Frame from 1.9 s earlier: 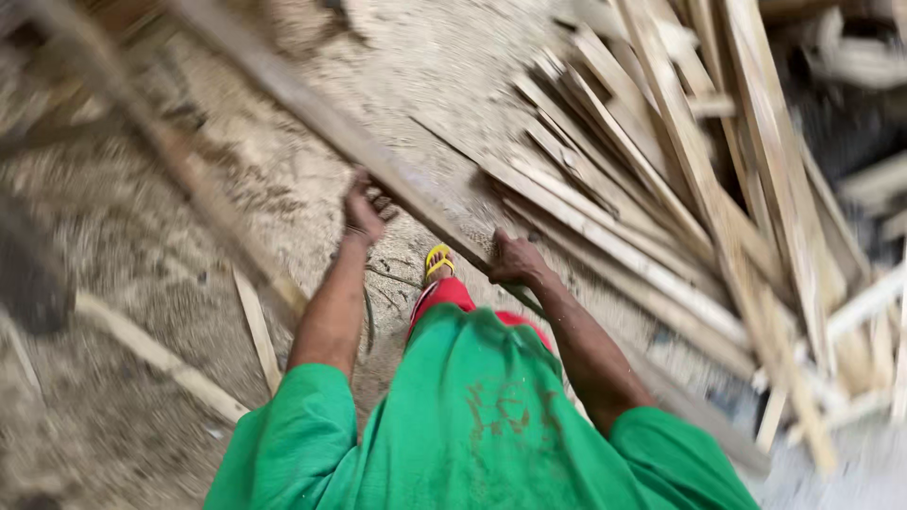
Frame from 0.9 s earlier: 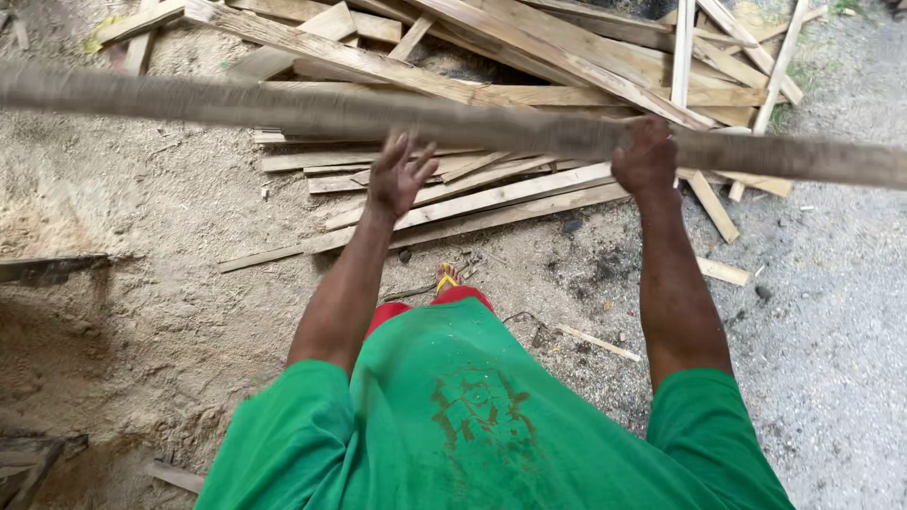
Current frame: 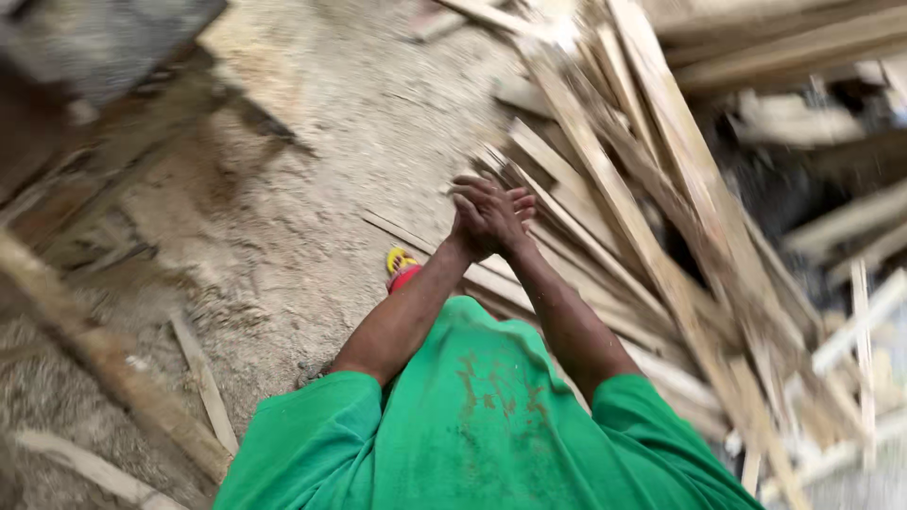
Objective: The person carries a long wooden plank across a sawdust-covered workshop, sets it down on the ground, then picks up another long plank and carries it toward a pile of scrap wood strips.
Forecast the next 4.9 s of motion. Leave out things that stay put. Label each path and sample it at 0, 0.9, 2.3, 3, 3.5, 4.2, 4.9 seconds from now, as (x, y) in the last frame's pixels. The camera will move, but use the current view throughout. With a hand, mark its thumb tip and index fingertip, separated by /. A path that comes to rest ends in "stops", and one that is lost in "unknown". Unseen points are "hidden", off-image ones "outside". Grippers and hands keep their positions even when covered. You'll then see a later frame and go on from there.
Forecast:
long thick rough wooden beam: (106, 361) (106, 361) (106, 361) (106, 361) outside outside outside
left hand: (480, 186)/(513, 187) outside outside outside outside outside outside
right hand: (467, 193)/(475, 185) outside outside outside outside outside outside

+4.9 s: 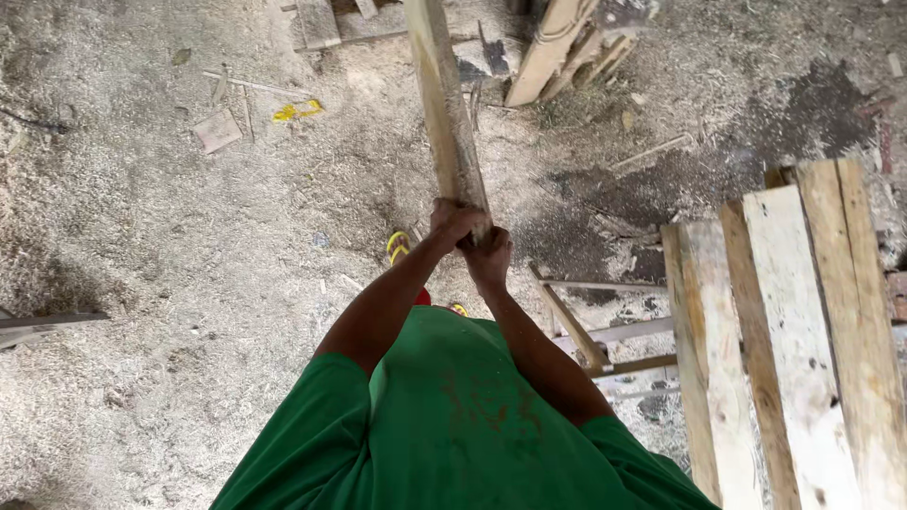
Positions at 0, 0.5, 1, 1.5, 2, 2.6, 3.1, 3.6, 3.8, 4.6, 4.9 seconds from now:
long thick rough wooden beam: (445, 116) (454, 245) (448, 376) (483, 405) (481, 428) (480, 405) (479, 410) (478, 412) (468, 414) (456, 373) (459, 376)
left hand: (488, 214)/(456, 209) (486, 352)/(493, 342) (477, 488)/(475, 465) (513, 481)/(507, 461) (514, 508)/(505, 492) (511, 478)/(498, 454) (513, 492)/(504, 473) (509, 480)/(483, 454) (496, 480)/(482, 457) (492, 455)/(462, 425) (492, 460)/(473, 434)
right hand: (469, 233)/(479, 231) (507, 356)/(486, 347) (488, 472)/(471, 472) outside outside outside outside/(516, 495) (517, 507)/(524, 509) (506, 508)/outside (503, 477)/(496, 492) (502, 476)/(496, 488)

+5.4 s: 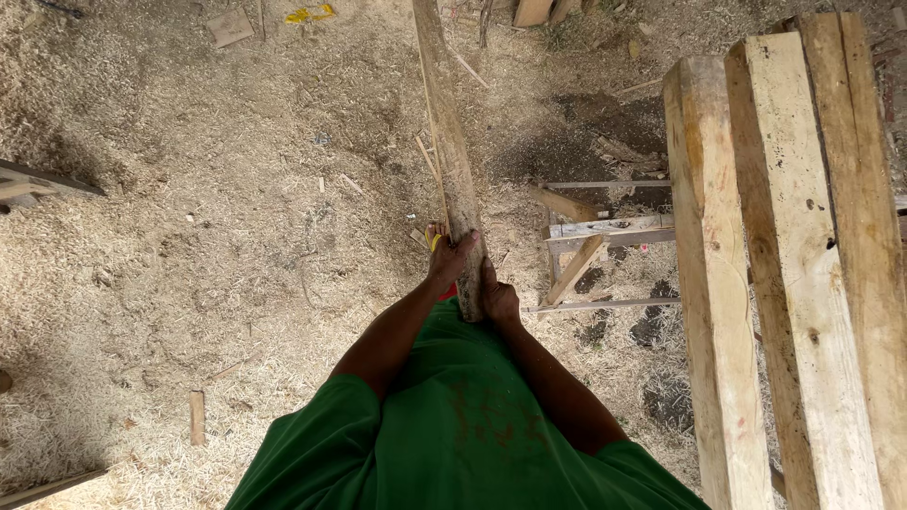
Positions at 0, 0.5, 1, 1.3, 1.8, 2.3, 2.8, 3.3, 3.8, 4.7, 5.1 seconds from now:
long thick rough wooden beam: (451, 156) (451, 147) (446, 138) (449, 130) (449, 116) (450, 103) (457, 112) (452, 90) (449, 77) (440, 49) (438, 34)
left hand: (477, 234)/(455, 244) (475, 224)/(453, 232) (472, 216)/(458, 220) (478, 210)/(454, 218) (478, 197)/(458, 209) (477, 180)/(457, 200) (484, 191)/(467, 204) (479, 173)/(464, 186) (474, 161)/(469, 164) (458, 134)/(450, 157) (456, 122)/(448, 149)
right hand: (486, 260)/(482, 295) (484, 253)/(480, 290) (482, 245)/(474, 281) (488, 239)/(479, 275) (487, 227)/(479, 259) (487, 212)/(478, 248) (497, 222)/(487, 256) (490, 202)/(482, 236) (486, 186)/(477, 221) (474, 155)/(466, 195) (472, 139)/(464, 183)

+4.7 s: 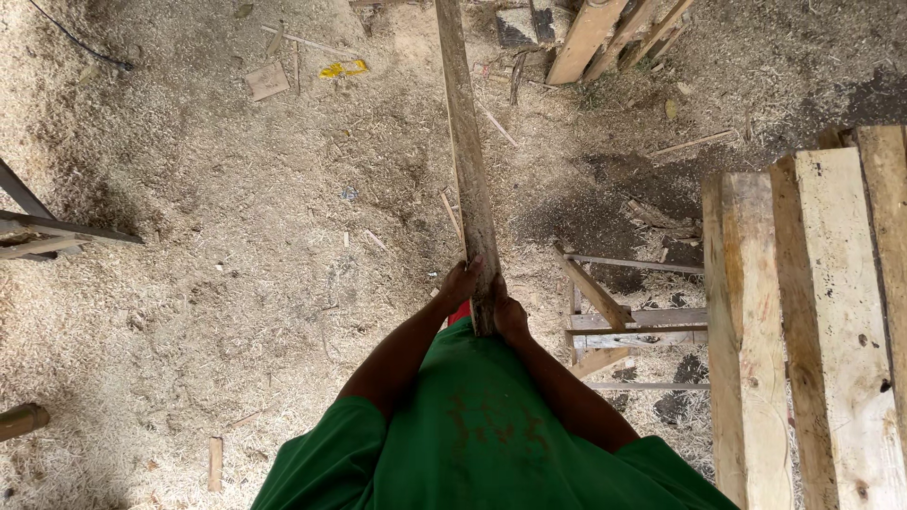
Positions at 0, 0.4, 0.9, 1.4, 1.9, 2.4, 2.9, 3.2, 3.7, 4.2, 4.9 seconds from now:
long thick rough wooden beam: (469, 164) (467, 149) (467, 131) (465, 109) (462, 89) (455, 86) (455, 69) (455, 64) (453, 48) (450, 32) outside
left hand: (483, 252)/(473, 264) (481, 239)/(472, 255) (482, 220)/(473, 241) (479, 198)/(472, 222) (475, 178)/(469, 205) (474, 188)/(461, 202) (476, 182)/(473, 201) (470, 172)/(464, 189) (467, 157)/(462, 174) (465, 142)/(462, 172) (461, 110)/(459, 140)
right hand: (498, 276)/(488, 305) (497, 259)/(487, 292) (496, 239)/(485, 272) (494, 217)/(482, 251) (490, 196)/(478, 229) (482, 185)/(472, 227) (478, 169)/(470, 212) (475, 161)/(466, 198) (475, 145)/(465, 189) (476, 131)/(466, 178) (472, 98)/(463, 148)

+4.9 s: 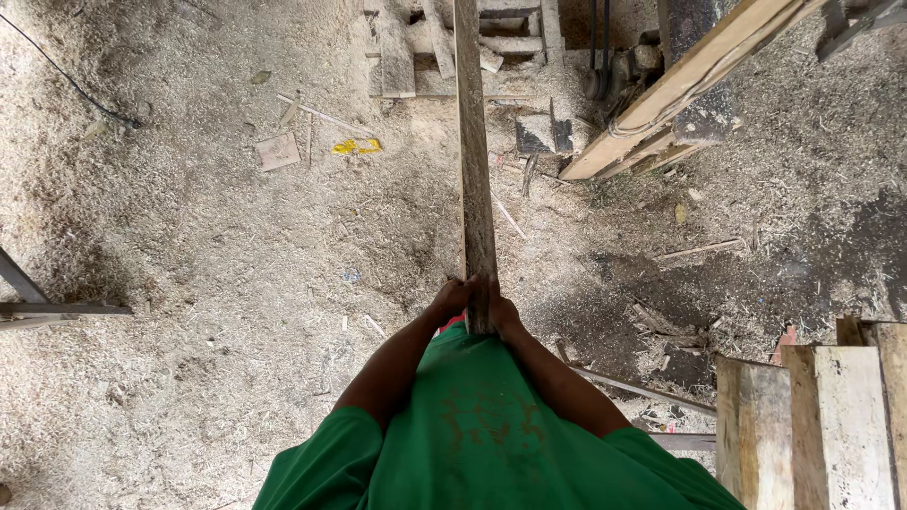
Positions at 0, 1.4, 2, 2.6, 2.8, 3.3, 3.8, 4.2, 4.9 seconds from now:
long thick rough wooden beam: (475, 164) (474, 106) (472, 90) (471, 64) (471, 59) (469, 63) (472, 48) (470, 36) (470, 13)
left hand: (480, 274)/(474, 300) (475, 219)/(470, 239) (473, 197)/(470, 218) (471, 171)/(468, 194) (474, 165)/(471, 190) (472, 165)/(475, 187) (471, 150)/(475, 172) (471, 139)/(470, 159) (471, 118)/(473, 147)
right hand: (492, 270)/(478, 305) (493, 214)/(479, 250) (489, 193)/(473, 229) (489, 166)/(472, 204) (488, 158)/(472, 199) (484, 156)/(471, 197) (482, 139)/(475, 179) (485, 126)/(471, 170) (485, 107)/(473, 154)

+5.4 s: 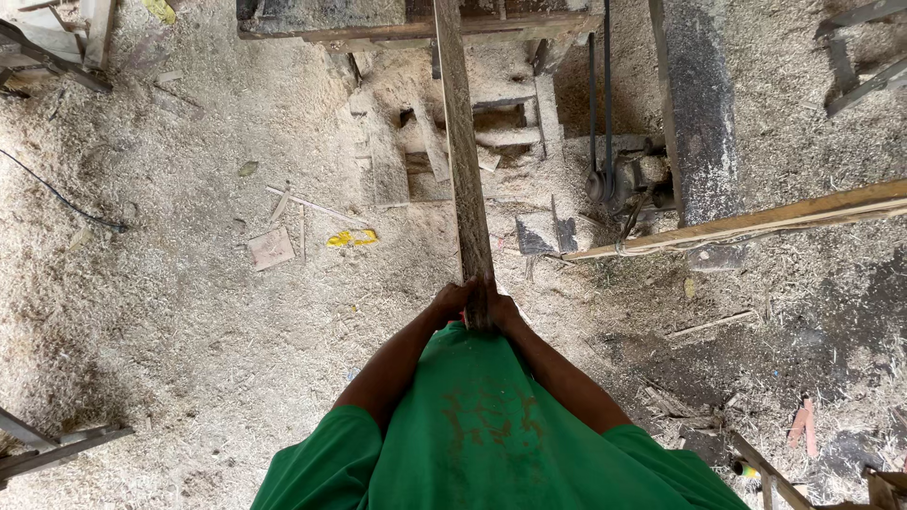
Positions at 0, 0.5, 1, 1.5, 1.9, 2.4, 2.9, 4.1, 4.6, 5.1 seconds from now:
long thick rough wooden beam: (465, 162) (463, 150) (460, 132) (459, 115) (458, 104) (458, 93) (456, 80) (452, 47) (444, 38) outside
left hand: (475, 277)/(471, 301) (475, 262)/(467, 290) (473, 250)/(464, 278) (472, 235)/(463, 265) (472, 223)/(460, 254) (472, 213)/(462, 241) (469, 200)/(459, 227) (462, 144)/(453, 172) (446, 136)/(429, 154) (261, 81)/(271, 98)
right hand: (488, 271)/(478, 303) (487, 255)/(480, 291) (485, 243)/(480, 280) (484, 228)/(478, 267) (485, 218)/(479, 257) (485, 206)/(477, 245) (482, 195)/(474, 238) (475, 143)/(466, 188) (471, 129)/(474, 173) (290, 55)/(302, 59)

